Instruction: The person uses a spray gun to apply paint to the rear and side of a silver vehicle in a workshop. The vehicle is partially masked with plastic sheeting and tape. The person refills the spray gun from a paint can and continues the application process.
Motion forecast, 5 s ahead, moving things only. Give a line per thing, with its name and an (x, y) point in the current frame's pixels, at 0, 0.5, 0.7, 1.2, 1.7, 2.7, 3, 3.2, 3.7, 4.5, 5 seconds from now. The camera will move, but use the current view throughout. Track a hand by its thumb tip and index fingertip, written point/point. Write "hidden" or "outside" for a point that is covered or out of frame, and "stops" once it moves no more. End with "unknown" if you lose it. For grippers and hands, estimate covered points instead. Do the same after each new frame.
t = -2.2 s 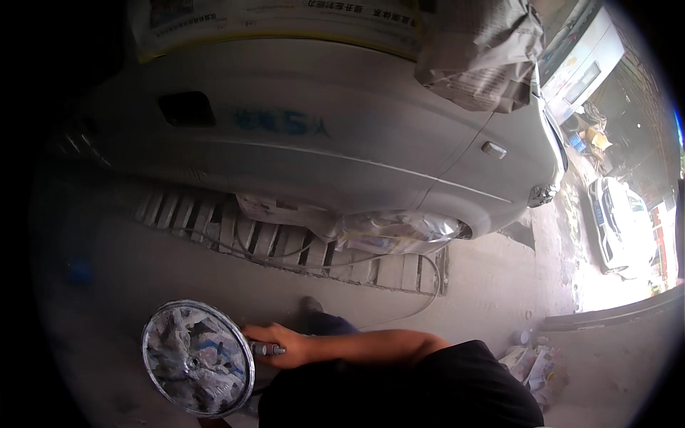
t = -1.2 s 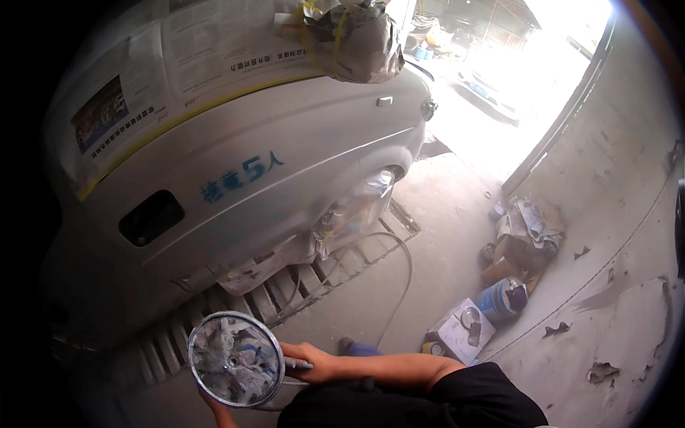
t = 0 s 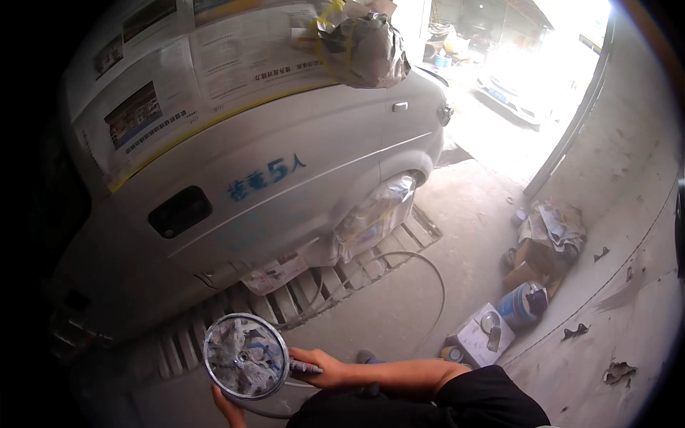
spray gun with paint cup: (284, 364) (257, 386) (260, 385) (281, 380) (267, 388) (206, 396) (178, 384) (163, 379) (121, 391) (76, 369) hidden
round paint cup lid: (246, 356) (220, 380) (224, 380) (244, 375) (231, 384) (185, 398) (168, 377) (154, 356) (108, 365) (63, 341) hidden
long air hose: (442, 287) (434, 302) (434, 301) (438, 292) (431, 297) (389, 286) outside outside outside outside outside
left hand: (223, 388)/(220, 379) (220, 391)/(212, 382) (216, 390)/(210, 382) (223, 393)/(220, 385) (220, 398)/(217, 391) (194, 423)/(194, 416) outside outside outside unknown
right hand: (295, 376)/(279, 354) (270, 396)/(253, 375) (273, 395)/(255, 375) (292, 390)/(275, 369) (276, 397)/(259, 377) (209, 402)/(193, 389) (188, 391)/(174, 383) (177, 400)/(171, 395) (131, 404)/(133, 404) (85, 385)/(87, 387) unknown

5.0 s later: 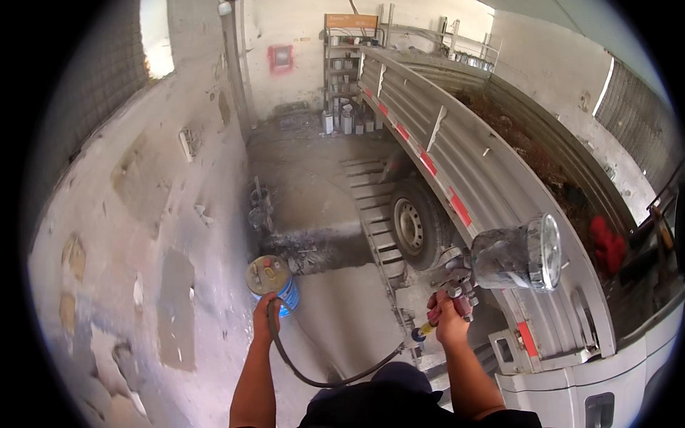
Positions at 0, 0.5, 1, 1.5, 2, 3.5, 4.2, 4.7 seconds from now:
spray gun with paint cup: (478, 267) (447, 162) (404, 75) (379, 73) (353, 115) (330, 111) (341, 118) (295, 115)
round paint cup lid: (548, 253) (499, 144) (428, 44) (400, 50) (376, 108) (337, 112) (342, 124) (284, 119)
long air hose: (316, 383) (321, 293) (340, 237) (328, 117) (329, 122) (316, 125) (334, 136) (318, 130)
left hand: (279, 303)/(276, 297) (294, 236)/(291, 233) (311, 223)/(304, 215) (312, 186)/(311, 188) (310, 135)/(308, 141) (324, 118)/(327, 119) (334, 111)/(336, 113) (305, 121)/(310, 123)
right hand: (443, 292)/(441, 301) (421, 177)/(419, 186) (392, 92)/(393, 94) (365, 87)/(368, 87) (341, 121)/(341, 125) (319, 103)/(327, 102) (309, 106)/(313, 113) (288, 96)/(279, 104)

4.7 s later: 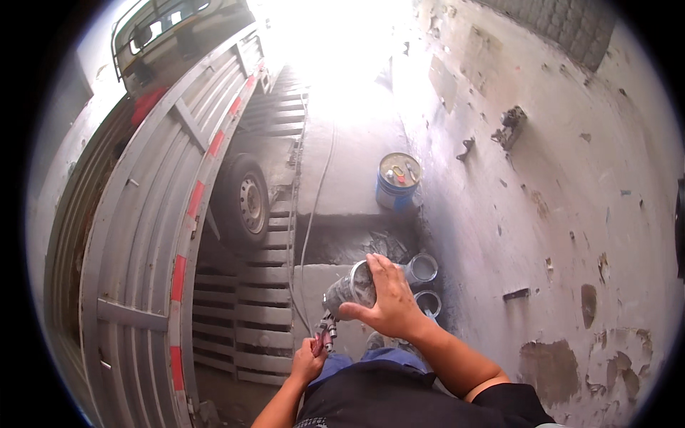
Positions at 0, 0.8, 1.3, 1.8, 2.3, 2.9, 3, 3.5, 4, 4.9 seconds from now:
spray gun with paint cup: (338, 302) (354, 287) (358, 282) (363, 280) (355, 294) (344, 284) (342, 284) (340, 291) (330, 273) (362, 255)
round paint cup lid: (366, 284) (393, 270) (396, 269) (392, 265) (370, 279) (362, 274) (359, 273) (358, 275) (416, 274) (373, 313)
long air hose: (300, 289) (288, 288) (286, 279) (281, 272) (288, 268) (286, 259) (284, 264) (288, 265) (300, 236) (368, 195)
left hand: (325, 350)/(316, 342) (345, 319)/(333, 297) (340, 320)/(335, 291) (378, 306)/(366, 256) (369, 322)/(370, 275) (361, 313)/(354, 264) (358, 316)/(354, 265) (360, 320)/(368, 270) (337, 302)/(339, 258) (366, 285)/(371, 259)
right hand: (345, 309)/(373, 257) (360, 275)/(391, 243) (366, 269)/(396, 242) (370, 265)/(399, 242) (356, 297)/(365, 259) (344, 295)/(352, 253) (345, 301)/(344, 260) (354, 323)/(330, 297) (436, 270)/(414, 250) (393, 296)/(356, 295)

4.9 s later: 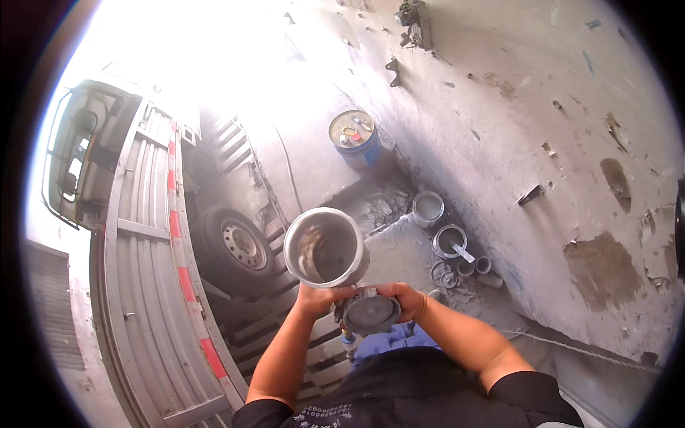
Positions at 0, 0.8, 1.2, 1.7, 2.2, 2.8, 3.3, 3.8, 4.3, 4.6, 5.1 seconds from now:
spray gun with paint cup: (326, 260) (362, 232) (385, 225) (398, 225) (396, 219) (395, 216) (349, 205) (376, 220) (423, 309) (475, 344) outside
round paint cup lid: (370, 311) (448, 280) (466, 313) (467, 329) (467, 330) (467, 331) (469, 329) (456, 342) (451, 395) (444, 420) outside
long air hose: (296, 198) (334, 248) (343, 249) (342, 246) (340, 243) (341, 241) (330, 224) (329, 218) (469, 365) (477, 401) outside
left hand: (347, 288)/(340, 258) (351, 263)/(366, 269) (374, 247)/(377, 259) (389, 252)/(384, 255) (388, 248)/(382, 246) (386, 246)/(382, 247) (355, 242)/(350, 246) (377, 258)/(371, 262) (404, 317)/(413, 315) (449, 361)/(445, 359) outside
right hand: (380, 285)/(345, 301) (463, 263)/(434, 270) (486, 302)/(459, 301) (486, 322)/(461, 320) (486, 324)/(464, 320) (487, 323)/(463, 320) (491, 322)/(466, 317) (481, 342)/(457, 326) (468, 407)/(459, 381) outside/(454, 412) outside

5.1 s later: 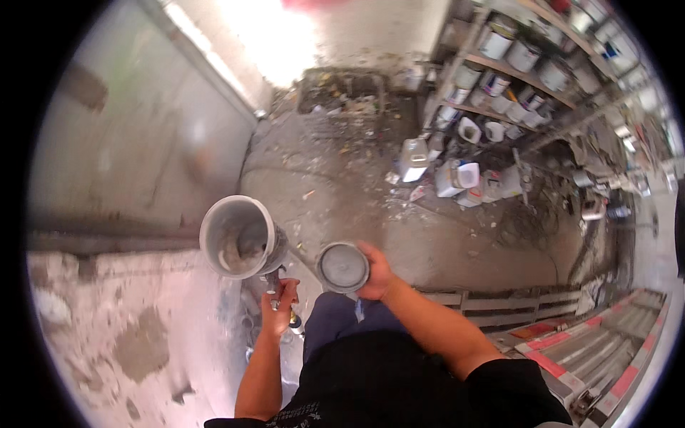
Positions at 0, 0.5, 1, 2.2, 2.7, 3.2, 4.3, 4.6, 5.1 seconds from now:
spray gun with paint cup: (254, 250) (318, 187) (308, 166) (359, 179) (379, 198) (385, 206) (376, 191) (370, 181) (339, 169)
round paint cup lid: (342, 266) (365, 211) (351, 180) (356, 191) (366, 205) (369, 210) hidden hidden (373, 186)
long air hose: (305, 262) (330, 235) (350, 212) (309, 191) (305, 203) (301, 207) (312, 189) (319, 177) (356, 205)
rectangular metal solvent can: (413, 160) (413, 160) (413, 160) (417, 175) (422, 200) (434, 211) (422, 173) stops
left hand: (291, 285)/(296, 286) (341, 220)/(338, 226) (339, 184)/(337, 190) (348, 188)/(346, 190) (355, 204)/(355, 203) (360, 210)/(359, 209) (361, 199)/(361, 196) (363, 190)/(364, 184) (357, 186)/(356, 188)
right hand: (357, 242)/(328, 251) (382, 191)/(356, 193) (394, 179)/(386, 186) (420, 179)/(425, 161) (431, 190)/(420, 176) (432, 190)/(423, 188) (419, 171)/(432, 157) (415, 168)/(428, 156) (411, 173)/(421, 164)

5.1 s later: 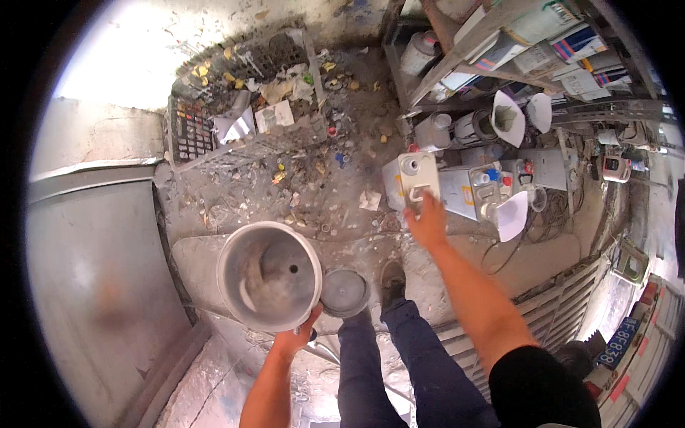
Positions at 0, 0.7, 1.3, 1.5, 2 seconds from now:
spray gun with paint cup: (273, 280) (314, 344) outside outside outside
round paint cup lid: (345, 293) (439, 337) hidden hidden hidden
long air hose: (326, 353) (242, 406) outside outside outside
left hand: (317, 308)/(316, 308) (350, 392)/(352, 381) outside outside outside
right hand: (405, 215)/(421, 191) (479, 309)/(414, 320) unknown

